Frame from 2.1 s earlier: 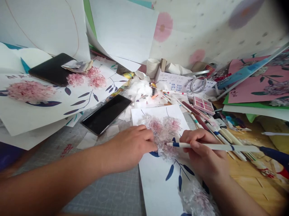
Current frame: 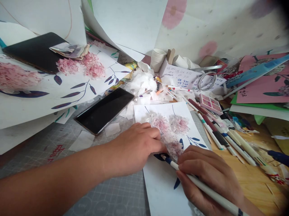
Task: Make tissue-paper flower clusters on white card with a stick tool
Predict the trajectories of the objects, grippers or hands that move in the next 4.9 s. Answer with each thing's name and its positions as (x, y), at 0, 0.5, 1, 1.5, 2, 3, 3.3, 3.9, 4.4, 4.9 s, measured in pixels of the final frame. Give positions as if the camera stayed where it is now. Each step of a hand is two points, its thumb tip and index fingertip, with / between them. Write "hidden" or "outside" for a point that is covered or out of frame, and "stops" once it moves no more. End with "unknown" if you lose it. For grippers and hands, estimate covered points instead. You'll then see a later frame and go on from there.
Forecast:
white marker with navy bands: (205, 189) (203, 190) (205, 190) (207, 190) (206, 189) (196, 192) (197, 192) (201, 191) (202, 192) (214, 192)
right hand: (180, 174)/(179, 177) (178, 174)/(177, 178) (181, 173)/(180, 178) (183, 174)/(182, 180) (184, 169)/(183, 177) (176, 173)/(173, 178) unknown

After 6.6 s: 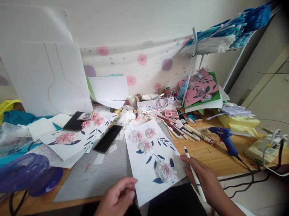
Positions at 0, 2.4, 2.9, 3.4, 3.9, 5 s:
white marker with navy bands: (195, 174) (160, 128) (159, 130) (163, 130) stops
white card with tissue flowers and navy leaves: (154, 156) hidden (131, 159) stops
right hand: (186, 166)/(180, 159) (152, 128)/(155, 130) (152, 131)/(154, 132) (155, 132)/(157, 133) (156, 133)/(158, 135) (158, 134)/(159, 136)

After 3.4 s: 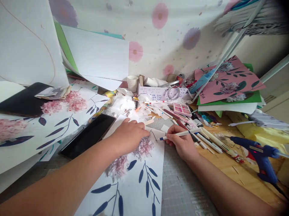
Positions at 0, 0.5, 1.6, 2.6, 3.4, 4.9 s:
left hand: (135, 137)/(148, 139) (140, 140)/(151, 143) stops
right hand: (167, 135)/(168, 137) (168, 138)/(171, 140) (171, 140)/(173, 143) stops

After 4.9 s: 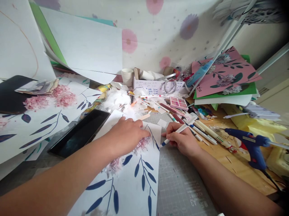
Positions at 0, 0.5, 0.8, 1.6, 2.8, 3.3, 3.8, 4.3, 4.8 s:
white marker with navy bands: (179, 131) (180, 130) (180, 129) (180, 131) (179, 131) (178, 132) (179, 130) (180, 130) (183, 137)

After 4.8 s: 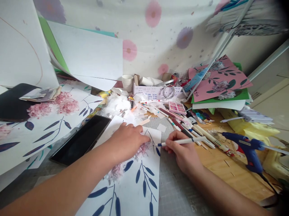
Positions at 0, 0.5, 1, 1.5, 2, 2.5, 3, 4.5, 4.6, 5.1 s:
white marker with navy bands: (182, 142) (184, 155) (184, 153) (185, 157) (185, 155) stops
right hand: (166, 141)/(170, 145) (164, 150)/(169, 155) (166, 148)/(170, 154) (168, 155)/(172, 161) (167, 152)/(172, 158) (166, 151)/(171, 156) (165, 148)/(170, 154) (168, 154)/(173, 160) (168, 153)/(172, 159) (168, 151)/(172, 157)

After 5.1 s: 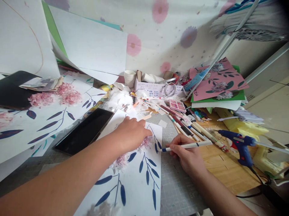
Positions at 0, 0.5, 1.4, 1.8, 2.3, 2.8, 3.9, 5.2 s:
white marker with navy bands: (186, 146) (186, 134) (176, 124) stops
right hand: (169, 145)/(174, 149) (174, 128)/(173, 130) (164, 126)/(167, 128) (165, 128)/(169, 129) (164, 126)/(168, 128) (166, 126)/(170, 128) (165, 126)/(169, 129) (164, 126)/(168, 128)

